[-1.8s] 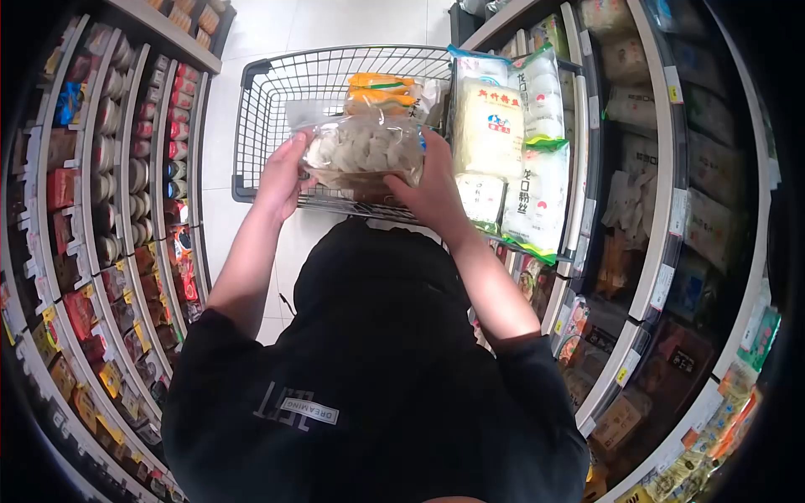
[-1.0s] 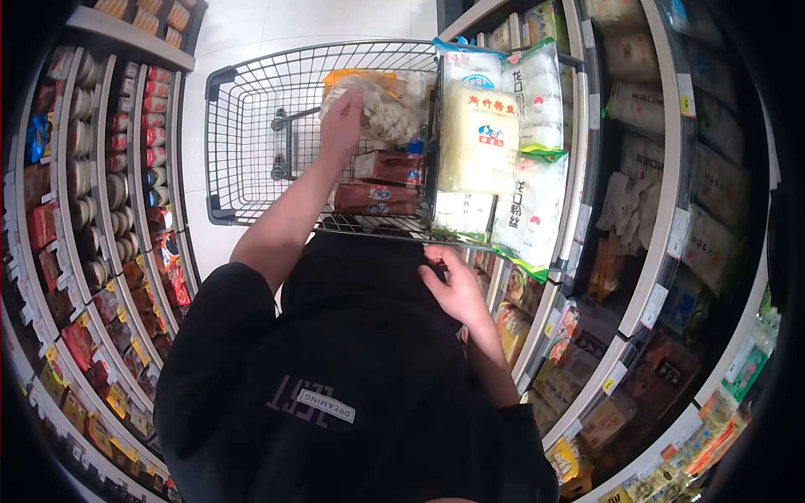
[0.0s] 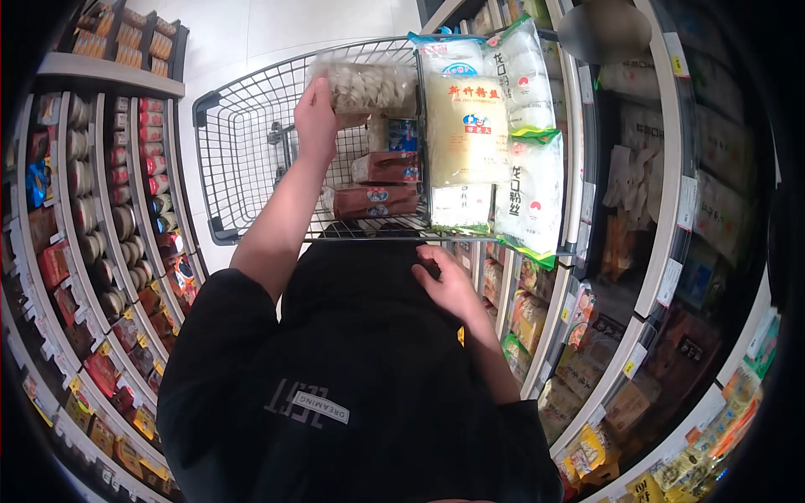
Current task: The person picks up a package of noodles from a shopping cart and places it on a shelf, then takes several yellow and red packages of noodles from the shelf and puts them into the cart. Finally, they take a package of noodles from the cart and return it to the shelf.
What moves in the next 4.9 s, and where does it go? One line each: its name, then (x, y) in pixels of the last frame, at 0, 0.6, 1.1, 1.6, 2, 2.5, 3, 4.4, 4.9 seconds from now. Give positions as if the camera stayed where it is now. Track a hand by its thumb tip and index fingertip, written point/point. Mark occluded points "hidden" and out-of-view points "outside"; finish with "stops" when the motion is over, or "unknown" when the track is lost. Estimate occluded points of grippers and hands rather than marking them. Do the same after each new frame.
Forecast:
clear bag of white noodles: (366, 89) (370, 74) (386, 201) stops
wire shopping cart: (380, 141) (380, 141) (381, 146) (389, 153) (394, 182) (403, 234) (415, 229) stops
light blue noodle package: (597, 321) (597, 321) (597, 321) (597, 321) (597, 321) (597, 321) (590, 319) (573, 406) (414, 455)
left hand: (321, 80)/(331, 74) (349, 83)/(321, 70) (363, 189)/(354, 163) (363, 225)/(361, 203) (368, 251)/(368, 239) (373, 294)/(372, 287) (497, 374)/(502, 373) (556, 410)/(606, 412) (330, 483)/(338, 456)
right hand: (414, 268)/(422, 249) (411, 268)/(417, 251) (571, 259)/(572, 255) (574, 237)/(582, 226) (567, 269)/(576, 259) (559, 313)/(569, 305) (581, 352)/(584, 353) (553, 416)/(583, 409) (449, 431)/(465, 416)

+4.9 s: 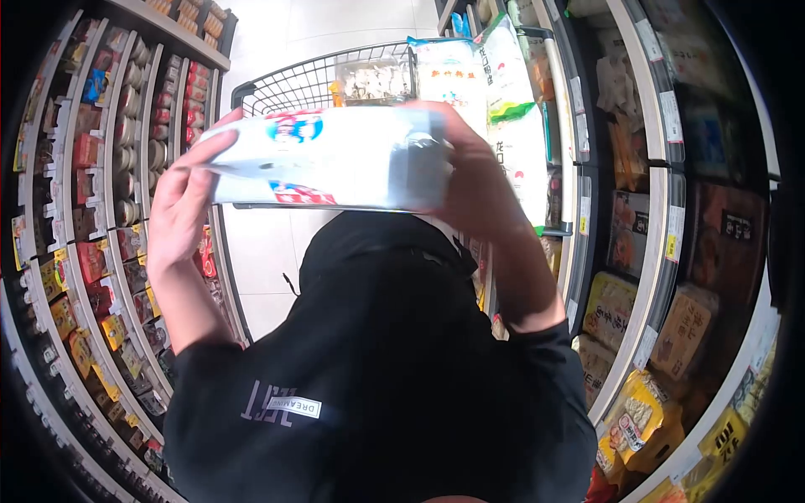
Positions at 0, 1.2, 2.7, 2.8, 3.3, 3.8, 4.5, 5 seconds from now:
light blue noodle package: (324, 157) (360, 125) hidden hidden hidden hidden (354, 127) (354, 127)
light blue noodle package: hidden hidden hidden hidden hidden (597, 241) (584, 335) (485, 297)
left hand: (206, 164)/(236, 136) (324, 107)/(323, 111) (610, 213)/(618, 206) (615, 210)/(624, 202) (655, 211)/(658, 205) (614, 215)/(636, 207) (584, 334)/(591, 334) (443, 311)/(452, 289)
right hand: (397, 194)/(400, 111) (422, 216)/(426, 210) unknown

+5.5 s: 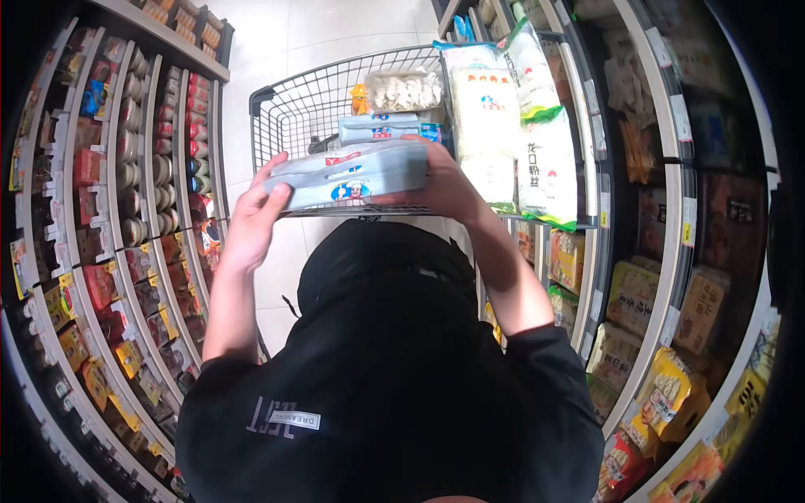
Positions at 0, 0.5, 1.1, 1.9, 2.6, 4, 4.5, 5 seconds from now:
wire shopping cart: (421, 136) (421, 136) (421, 136) (421, 136) (421, 136) (399, 199) (413, 225) (423, 229)
light blue noodle package: (348, 177) (358, 160) (368, 159) (351, 174) stops
left hand: (284, 185)/(301, 180) (323, 164)/(331, 164) (340, 154)/(342, 150) (338, 179)/(329, 170) (383, 240)/(384, 215) (366, 318)/(366, 287) (376, 349)/(378, 321) (396, 354)/(399, 328)
right hand: (398, 189)/(396, 140) (384, 165)/(400, 142) (390, 167)/(410, 154) (419, 218)/(422, 207) (511, 250)/(511, 255) (573, 315)/(577, 315) (569, 335)/(570, 335) (576, 350)/(584, 348)

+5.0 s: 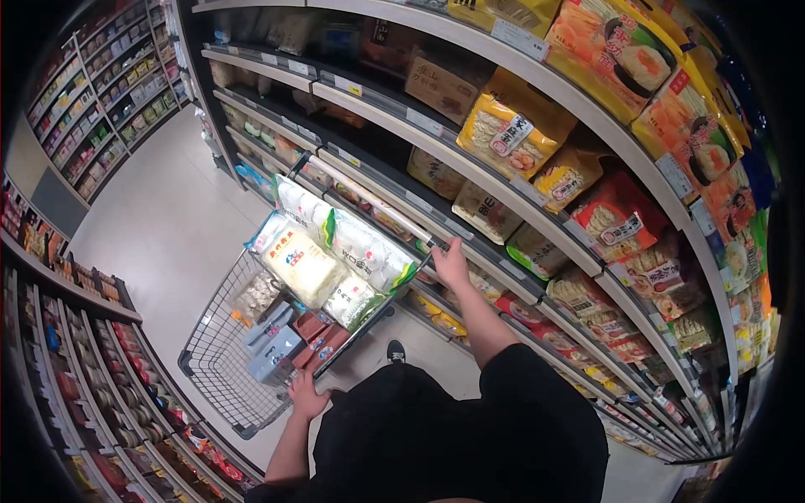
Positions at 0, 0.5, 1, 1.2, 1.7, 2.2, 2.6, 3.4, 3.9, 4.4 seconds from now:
yellow noodle bag with handle: (509, 128) (509, 128) (504, 130) (509, 134) (511, 129) (471, 144) (235, 293) (213, 348) (225, 343) (234, 340)
left hand: (329, 393)/(311, 371) (417, 222)/(418, 207) (497, 93)/(483, 87) (502, 96)/(492, 81) (495, 96)/(496, 90) (419, 135)/(425, 109) (195, 316)/(204, 307) (197, 361)/(199, 358) (213, 355)/(217, 353) (218, 351)/(221, 350)
right hand: (433, 248)/(446, 243) (544, 168)/(564, 153) (545, 119)/(544, 149) (549, 124)/(546, 141) (547, 134)/(556, 133) (524, 154)/(542, 156) (243, 256)/(238, 246) (211, 323)/(211, 320) (233, 330)/(235, 330) (240, 359)/(237, 350)

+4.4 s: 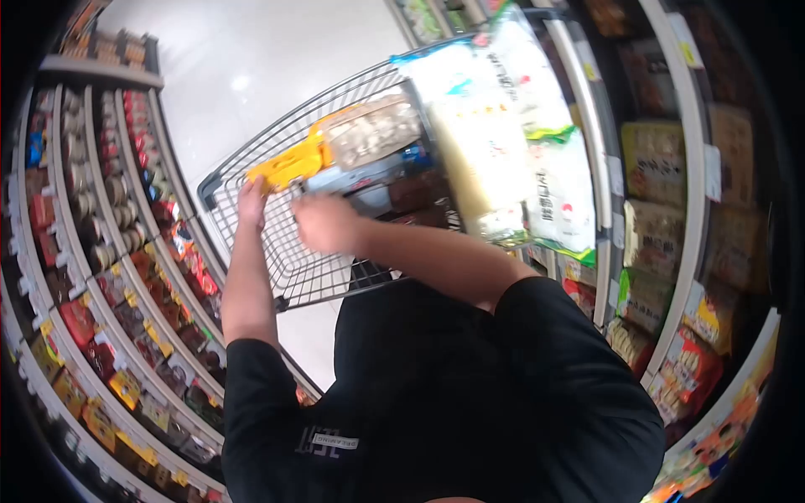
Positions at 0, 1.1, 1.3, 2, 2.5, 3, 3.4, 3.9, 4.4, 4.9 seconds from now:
yellow noodle bag with handle: (711, 314) (712, 318) (707, 312) (718, 329) (711, 359) (691, 345) (461, 339) (261, 275) (258, 245) (264, 215)
left hand: (259, 176)/(263, 173) (699, 328)/(715, 319) (693, 333)/(713, 308) (703, 339)/(719, 310) (695, 362)/(721, 326) (659, 319)/(668, 281) (363, 318)/(365, 266) (235, 285)/(235, 275) (281, 268)/(256, 254) (261, 234)/(259, 225)
right hand: (304, 230)/(300, 209) (726, 340)/(722, 335) (726, 340)/(714, 338) (731, 370)/(736, 362) (688, 416)/(705, 402) (662, 426)/(689, 418) (523, 411)/(518, 379) (246, 270)/(246, 259) (268, 232)/(269, 229) (283, 207)/(278, 204)

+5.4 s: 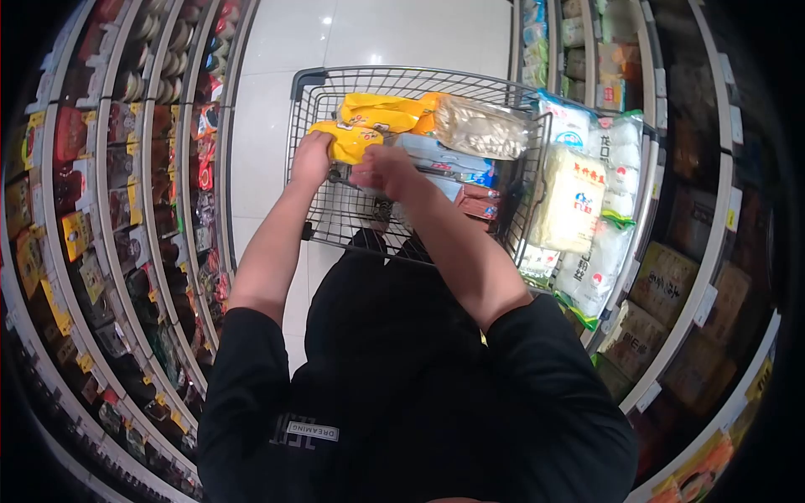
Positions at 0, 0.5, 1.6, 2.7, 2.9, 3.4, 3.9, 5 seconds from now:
yellow noodle bag with handle: (698, 371) (698, 371) (683, 378) (677, 424) (684, 389) (516, 286) (403, 235) (376, 214)
left hand: (327, 146)/(331, 138) (427, 165)/(433, 152) (692, 377)/(694, 363) (696, 424)/(701, 423) (691, 403)/(702, 401) (466, 313)/(475, 281) (371, 238)/(370, 227) (360, 217)/(358, 216)
right hand: (366, 149)/(363, 157) (549, 282)/(534, 279) (687, 384)/(685, 374) (650, 417)/(676, 427) (651, 390)/(688, 383) (547, 300)/(587, 235) (432, 240)/(431, 228) (411, 225)/(412, 220)

